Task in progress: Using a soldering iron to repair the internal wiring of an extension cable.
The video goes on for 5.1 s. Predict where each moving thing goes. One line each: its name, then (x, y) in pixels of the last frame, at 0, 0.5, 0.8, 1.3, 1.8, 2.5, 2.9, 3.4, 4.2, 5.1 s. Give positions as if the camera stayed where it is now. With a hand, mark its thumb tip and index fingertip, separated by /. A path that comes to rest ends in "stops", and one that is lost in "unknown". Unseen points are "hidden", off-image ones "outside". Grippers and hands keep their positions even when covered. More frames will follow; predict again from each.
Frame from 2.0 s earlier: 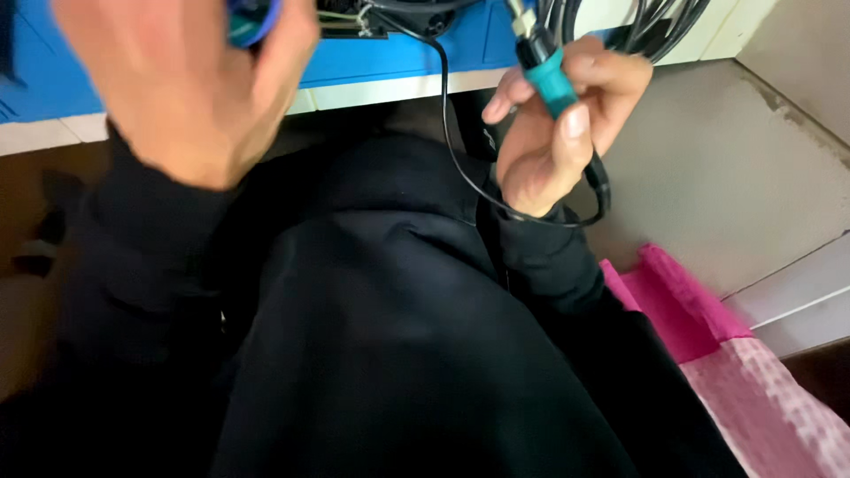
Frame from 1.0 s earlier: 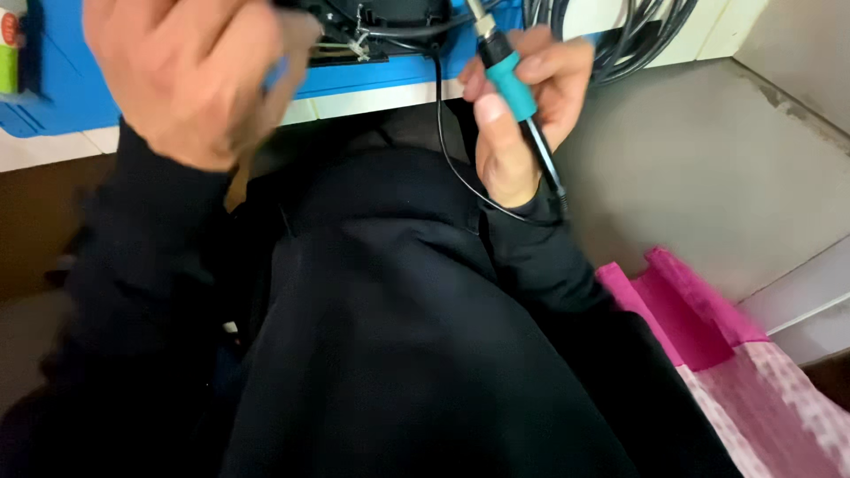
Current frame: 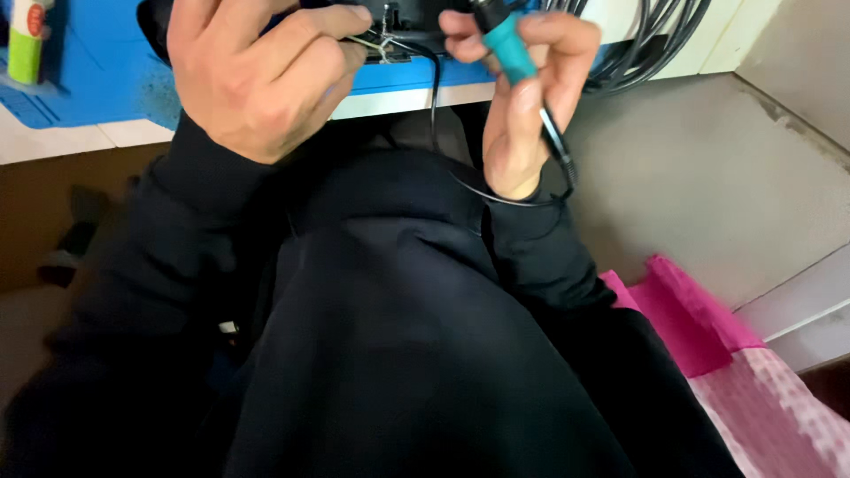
soldering iron with teal grip: (510, 48) (520, 37) (527, 22) (519, 66) (544, 107) (529, 64) (543, 51) (524, 56) (534, 37) outside
blue solder wire spool: (276, 21) (276, 48) (275, 63) (275, 88) (290, 76) (309, 60) (305, 62) (317, 63) (339, 37) (340, 8)
opened black extension power strip: (319, 24) (323, 26) (317, 23) (330, 31) (338, 33) (356, 11) (353, 15) (370, 18) outside outside
left hand: (364, 10)/(333, 46) (361, 9)/(329, 52) outside/(315, 52) (281, 1)/(295, 31) (347, 11)/(338, 27) (330, 14)/outside (369, 30)/outside (380, 26)/outside outside outside
right hand: (529, 99)/(525, 44) (549, 83)/(532, 14) (561, 68)/outside (528, 123)/(505, 43) (474, 150)/(505, 127) (436, 103)/(487, 83) (433, 86)/(494, 74) (428, 89)/(478, 79) (435, 72)/(481, 58) (459, 22)/(485, 22)

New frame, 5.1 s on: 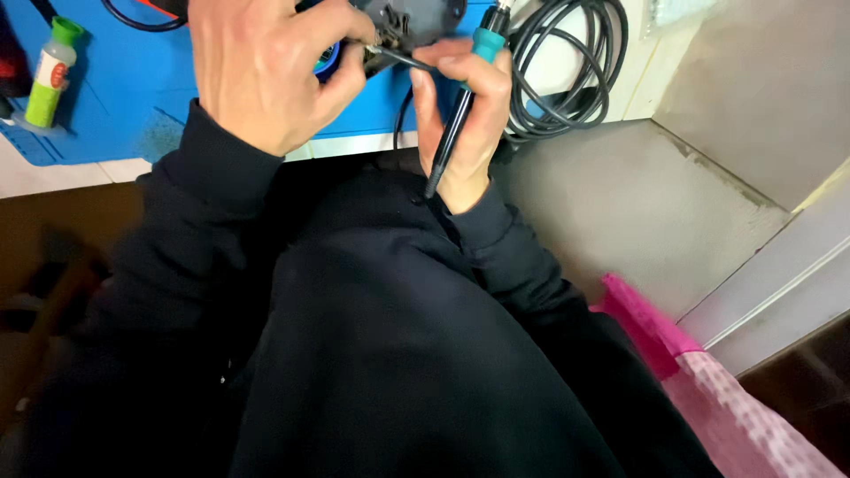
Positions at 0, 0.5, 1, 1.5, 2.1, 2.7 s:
soldering iron with teal grip: (486, 46) (483, 27) (482, 44) (514, 81) (555, 78) (545, 61)
blue solder wire spool: (325, 60) (315, 66) (313, 44) hidden hidden (302, 124)
opened black extension power strip: (365, 46) (359, 56) (354, 54) (356, 49) (359, 41) (346, 72)
left hand: (351, 15)/(349, 27) (346, 12)/(332, 36) (344, 4)/(342, 4) unknown
right hand: (423, 73)/(444, 73) (407, 66)/(439, 56) (417, 80)/(441, 68) (439, 103)/(471, 97) (471, 95)/(507, 95) (472, 71)/(500, 80)

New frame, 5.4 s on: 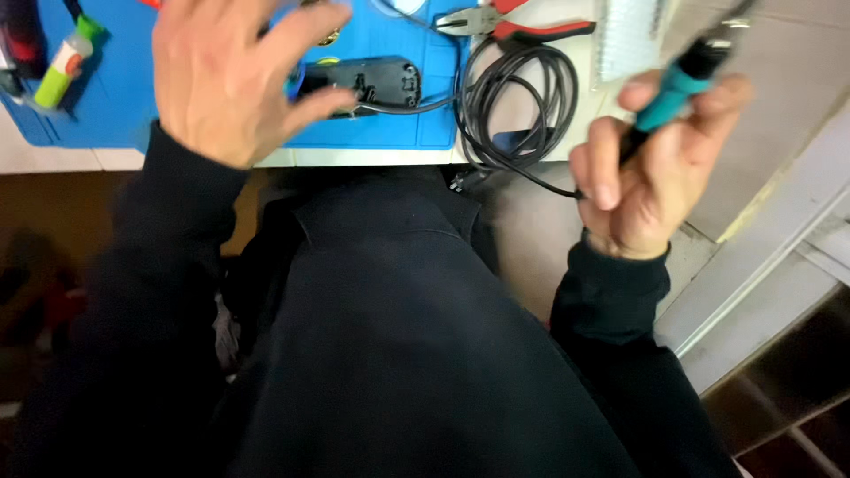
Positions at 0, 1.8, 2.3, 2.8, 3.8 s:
soldering iron with teal grip: (671, 96) (556, 159) (522, 119) (492, 115) (443, 116)
blue solder wire spool: (295, 82) hidden hidden (245, 62) (339, 183)
right hand: (662, 134)/(684, 119) (533, 197)/(543, 196) (566, 169)/(534, 132) (541, 160)/(494, 137) (409, 150)/(444, 137)

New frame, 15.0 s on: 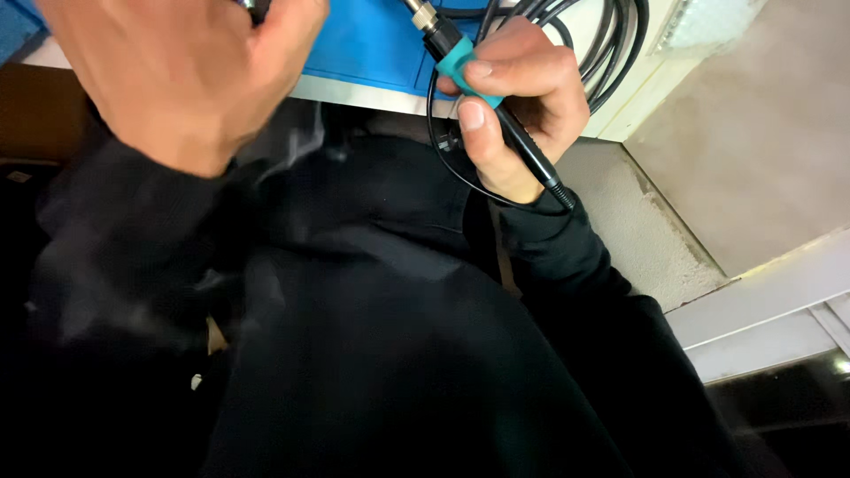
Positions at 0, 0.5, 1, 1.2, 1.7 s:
soldering iron with teal grip: (464, 66) (464, 65) (494, 67) (460, 78) (463, 79)
blue solder wire spool: hidden hidden (219, 52) (330, 158) (347, 157)
right hand: (468, 97)/(475, 79) (473, 93)/(483, 72) (527, 127)/(505, 78) (432, 137)/(453, 108) (429, 128)/(464, 107)

